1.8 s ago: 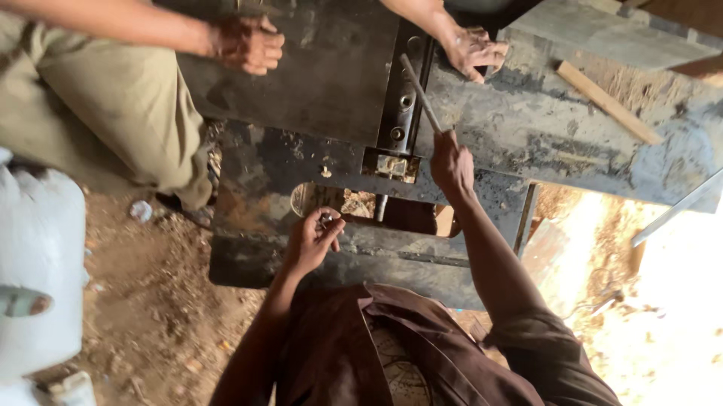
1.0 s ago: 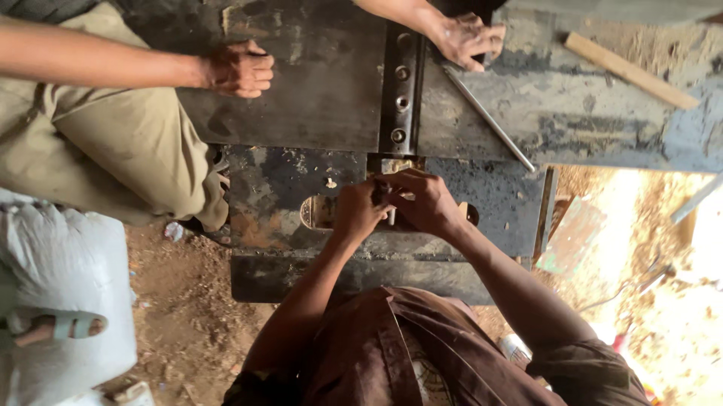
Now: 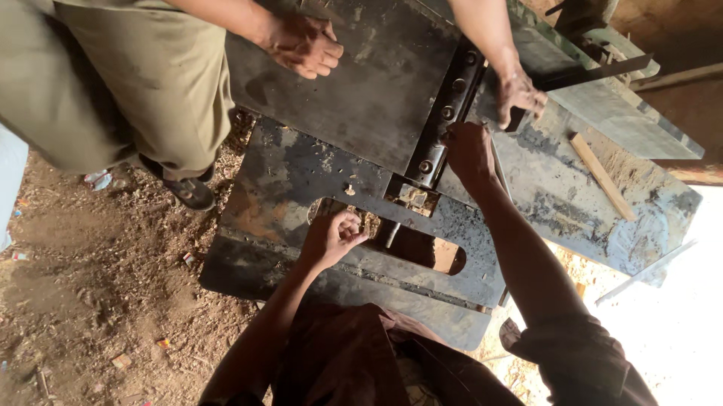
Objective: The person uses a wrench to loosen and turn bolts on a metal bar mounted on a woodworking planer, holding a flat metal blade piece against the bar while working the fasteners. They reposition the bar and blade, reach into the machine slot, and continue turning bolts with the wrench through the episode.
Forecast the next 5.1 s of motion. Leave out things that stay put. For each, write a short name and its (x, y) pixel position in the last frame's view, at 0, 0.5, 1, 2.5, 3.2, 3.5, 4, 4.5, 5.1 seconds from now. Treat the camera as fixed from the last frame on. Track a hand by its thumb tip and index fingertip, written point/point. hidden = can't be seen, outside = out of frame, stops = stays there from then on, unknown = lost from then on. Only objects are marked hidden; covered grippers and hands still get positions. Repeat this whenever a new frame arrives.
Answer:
long steel wrench handle bar: (498, 169) (498, 169) (492, 174) (472, 167) (442, 186) (445, 186) (422, 191) (406, 208) (407, 233)
chrome wrench socket head: (348, 230) (350, 232) hidden (403, 144) (409, 145) (410, 146) (411, 147) (388, 167) (396, 204)
left hand: (365, 237)/(356, 223) (366, 239)/(358, 226) (382, 207)/(375, 194) (404, 152)/(411, 134) (408, 154)/(415, 138) (434, 131)/(421, 135) (426, 137)/(418, 132) (440, 252)/(442, 257) (444, 271)/(439, 263)
right hand: (440, 137)/(447, 133) (441, 145)/(445, 129) (492, 199)/(496, 191) (470, 169)/(467, 177) (440, 194)/(436, 210) (445, 204)/(440, 228) (415, 228)/(413, 247) (416, 255)/(416, 261) (419, 295)/(419, 276)

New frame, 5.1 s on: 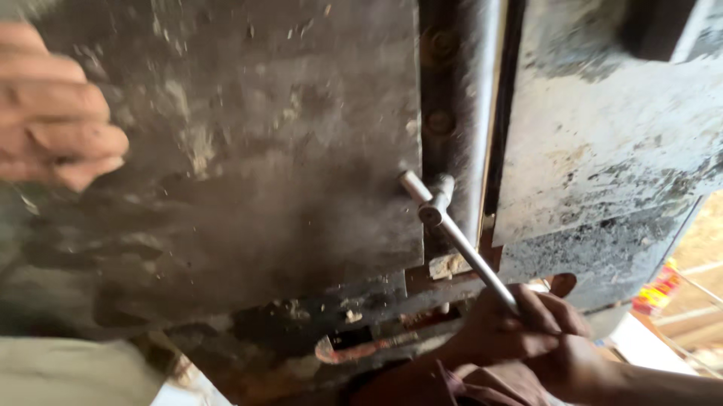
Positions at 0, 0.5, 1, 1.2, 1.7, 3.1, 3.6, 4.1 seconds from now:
long steel wrench handle bar: (469, 250) (452, 239) (454, 249) (467, 256) (484, 263) (493, 160) (514, 167) (501, 191)
chrome wrench socket head: (436, 203) (410, 174) (415, 185) (432, 196) (456, 213) (454, 127) (457, 159) hidden
left hand: (552, 347)/(539, 334) (498, 261)/(519, 260) (514, 371)/(541, 328) (518, 384)/(540, 332) (544, 374)/(544, 343) (449, 236)/(438, 223) (454, 166)/(437, 140) (575, 126)/(499, 109)
right hand: (517, 335)/(509, 307) (468, 299)/(471, 312) (477, 326)/(464, 308) (494, 347)/(484, 337) (515, 352)/(509, 341) (525, 206)/(531, 211) (523, 183)/(540, 179) (471, 204)/(482, 215)

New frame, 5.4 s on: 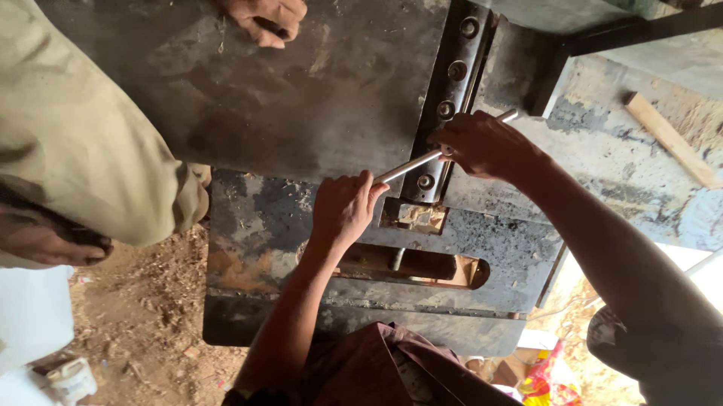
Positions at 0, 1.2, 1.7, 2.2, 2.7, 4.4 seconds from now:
long steel wrench handle bar: (429, 157) (445, 158) (435, 157) (441, 141) (445, 138) (396, 99)
chrome wrench socket head: (445, 151) hidden (437, 155) (429, 152) (429, 151) (387, 128)
dark planer cutter head with bolts: (448, 107) (448, 107) (448, 107) (448, 107) (448, 107) (406, 117)
metal try square: (568, 52) (568, 52) (568, 52) (596, 95) (639, 87) (639, 87)
left hand: (389, 186)/(367, 192) (417, 199)/(396, 201) (421, 189)/(391, 198) (423, 182)/(394, 186) (425, 182)/(396, 187) (373, 136)/(348, 128)
right hand: (442, 162)/(431, 142) (458, 156)/(451, 142) (481, 116)/(491, 95) (577, 135)/(577, 127) (539, 127)/(563, 117) unknown

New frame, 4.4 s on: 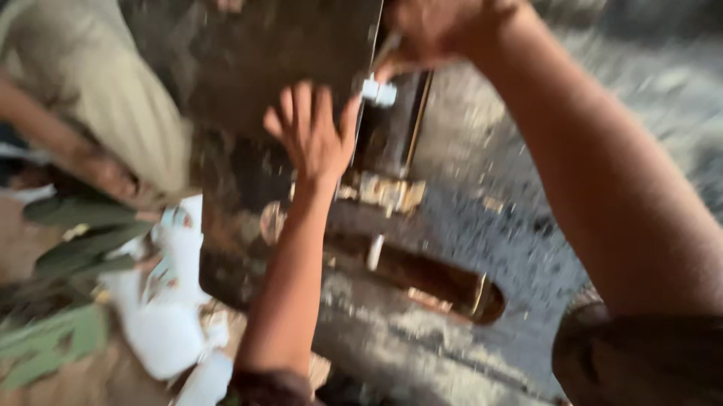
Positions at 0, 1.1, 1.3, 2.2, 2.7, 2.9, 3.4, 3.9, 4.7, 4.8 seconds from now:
long steel wrench handle bar: (384, 54) (392, 36) (402, 48) (393, 65) (456, 80) (472, 101) (510, 95) (498, 112) (502, 109) (498, 115)
chrome wrench socket head: (377, 91) (372, 100) (378, 98) (349, 72) (388, 95) (392, 93) (428, 92) (419, 105) stops
dark planer cutter head with bolts: (395, 73) (400, 61) (400, 61) (357, 96) (401, 57) (410, 33) (414, 48) stops
left hand: (354, 99)/(327, 92) (343, 92)/(340, 89) (351, 87)/(344, 83) (293, 37)/(297, 40) (381, 85)/(375, 83) (397, 94)/(386, 82) (439, 107)/(418, 85) (431, 114)/(409, 86) (429, 113)/(407, 93) (428, 116)/(409, 94)

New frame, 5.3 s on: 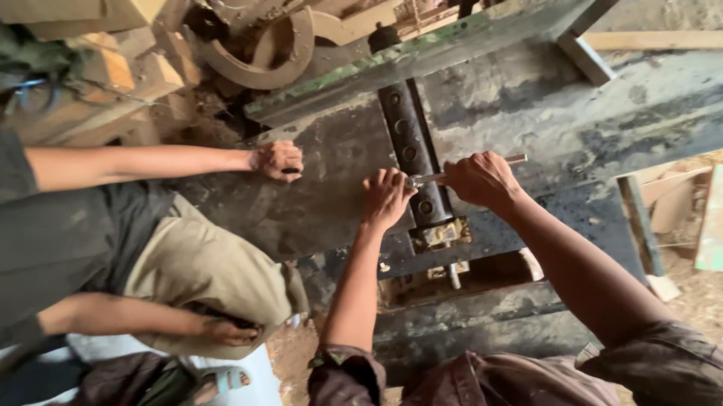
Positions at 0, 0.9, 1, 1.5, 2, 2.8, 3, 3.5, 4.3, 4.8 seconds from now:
long steel wrench handle bar: (459, 171) (436, 144) (434, 143) (426, 150) (449, 154) (446, 149) (447, 152) (441, 159) (456, 158) (462, 158)
left hand: (419, 189)/(405, 177) (417, 186)/(409, 178) (418, 187)/(411, 180) (412, 193)/(405, 190) (418, 187)/(411, 182) (420, 186)/(413, 167) (418, 190)/(413, 171) (413, 195)/(404, 178) (427, 200)/(420, 205) (435, 203)/(421, 206)
right hand: (444, 178)/(461, 175) (431, 164)/(436, 152) (433, 163)/(436, 152) (426, 171)/(430, 157) (433, 171)/(438, 162) (431, 169)/(433, 157) (434, 173)/(437, 160) (427, 176)/(433, 166) (382, 168)/(389, 153) (383, 174)/(392, 152)

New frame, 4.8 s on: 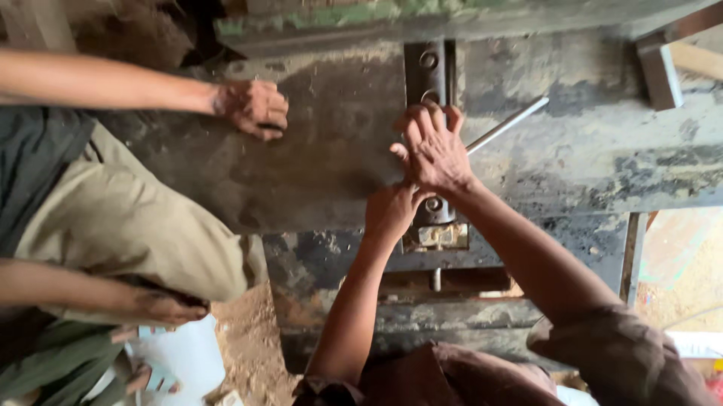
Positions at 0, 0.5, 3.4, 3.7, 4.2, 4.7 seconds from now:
long steel wrench handle bar: (472, 147) (466, 148) (400, 261) (312, 369) (318, 354) (322, 343)
chrome wrench socket head: hidden (427, 169) hidden hidden hidden (323, 388)
left hand: (430, 191)/(412, 189) (420, 180)/(394, 176) (432, 268)/(387, 236) (321, 360)/(293, 354) (297, 369)/(292, 379) (314, 362)/(310, 379)
right hand: (384, 152)/(401, 125) (460, 148)/(488, 135) (498, 237)/(504, 230) (490, 294)/(497, 276) (434, 325)/(438, 320) (416, 241)/(421, 235)

